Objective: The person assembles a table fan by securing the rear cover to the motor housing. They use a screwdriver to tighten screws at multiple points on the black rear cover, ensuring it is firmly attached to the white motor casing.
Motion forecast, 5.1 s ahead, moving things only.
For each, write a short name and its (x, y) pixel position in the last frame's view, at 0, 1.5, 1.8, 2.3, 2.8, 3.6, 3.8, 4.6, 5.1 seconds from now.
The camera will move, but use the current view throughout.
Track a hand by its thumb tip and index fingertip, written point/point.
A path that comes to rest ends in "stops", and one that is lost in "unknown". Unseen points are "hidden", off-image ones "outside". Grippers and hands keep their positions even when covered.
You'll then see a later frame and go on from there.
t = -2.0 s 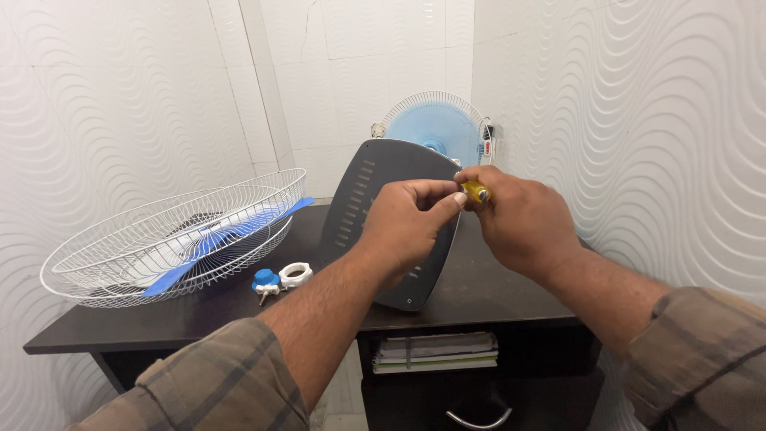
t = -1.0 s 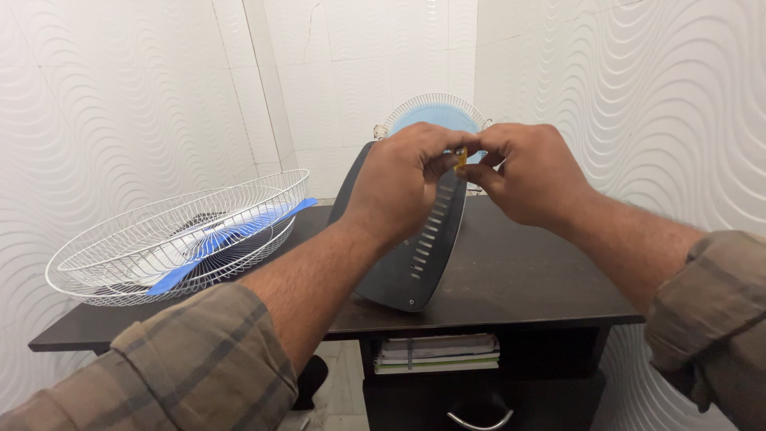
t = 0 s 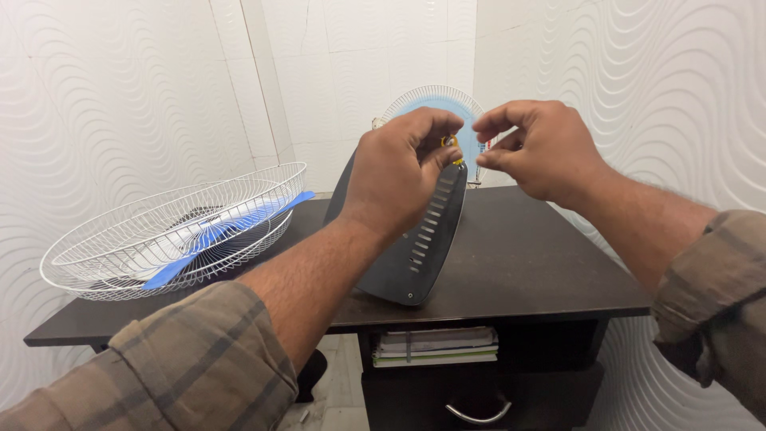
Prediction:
left hand: (457, 149)/(457, 128) (472, 155)/(455, 148) (466, 155)/(459, 141) (463, 160)/(464, 129) (465, 155)/(458, 144) (466, 162)/(457, 155) (460, 162)/(454, 152) (462, 159)/(462, 135) (459, 156)/(453, 147)
right hand: (481, 160)/(479, 135) (459, 164)/(468, 154) (464, 174)/(482, 138) (465, 163)/(462, 145) (462, 169)/(471, 153) (463, 169)/(470, 159) (468, 175)/(470, 152) (466, 166)/(466, 153) (459, 167)/(463, 142)

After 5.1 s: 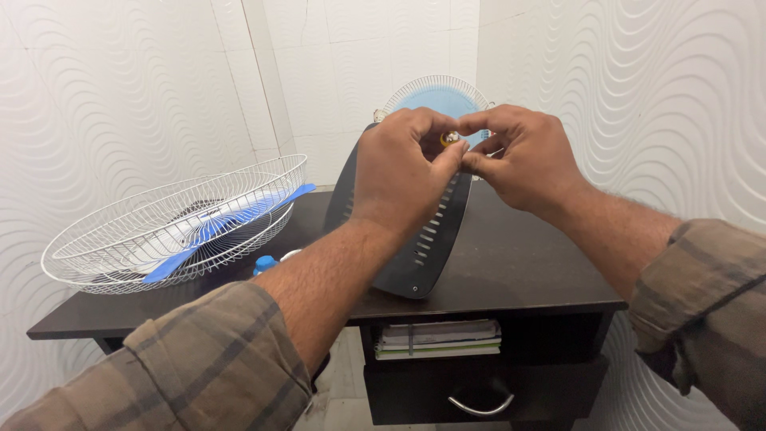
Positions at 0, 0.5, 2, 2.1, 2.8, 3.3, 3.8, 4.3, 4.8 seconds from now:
left hand: (457, 144)/(451, 136) (463, 138)/(448, 133) (459, 140)/(444, 138) (455, 140)/(442, 136) (456, 149)/(443, 134) (454, 150)/(456, 121) (460, 145)/(450, 135) (460, 146)/(463, 133) (459, 145)/(446, 142)
right hand: (457, 157)/(461, 131) (460, 153)/(462, 138) (458, 155)/(458, 141) (458, 157)/(458, 139) (463, 166)/(492, 112) (459, 159)/(459, 145) (460, 170)/(495, 120) (462, 156)/(462, 130) (466, 164)/(480, 121)

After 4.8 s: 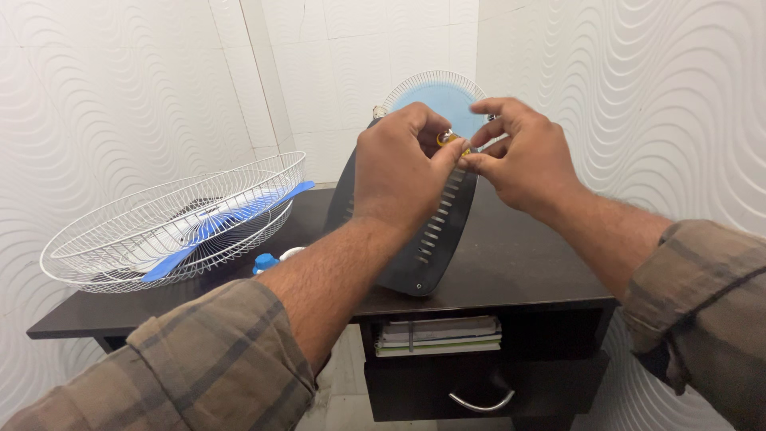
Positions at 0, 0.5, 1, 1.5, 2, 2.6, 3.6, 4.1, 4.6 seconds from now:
left hand: (456, 140)/(443, 137) (455, 141)/(446, 129) (462, 149)/(454, 132) (458, 144)/(452, 133) (461, 150)/(464, 129) (457, 145)/(446, 137) (466, 137)/(444, 135) (458, 137)/(445, 128) (446, 141)/(448, 117)
right hand: (463, 159)/(477, 116) (465, 166)/(503, 110) (458, 157)/(453, 144) (462, 165)/(478, 126) (467, 159)/(468, 149) (481, 169)/(486, 142) (482, 177)/(481, 154) (481, 175)/(484, 160) (482, 174)/(484, 161)

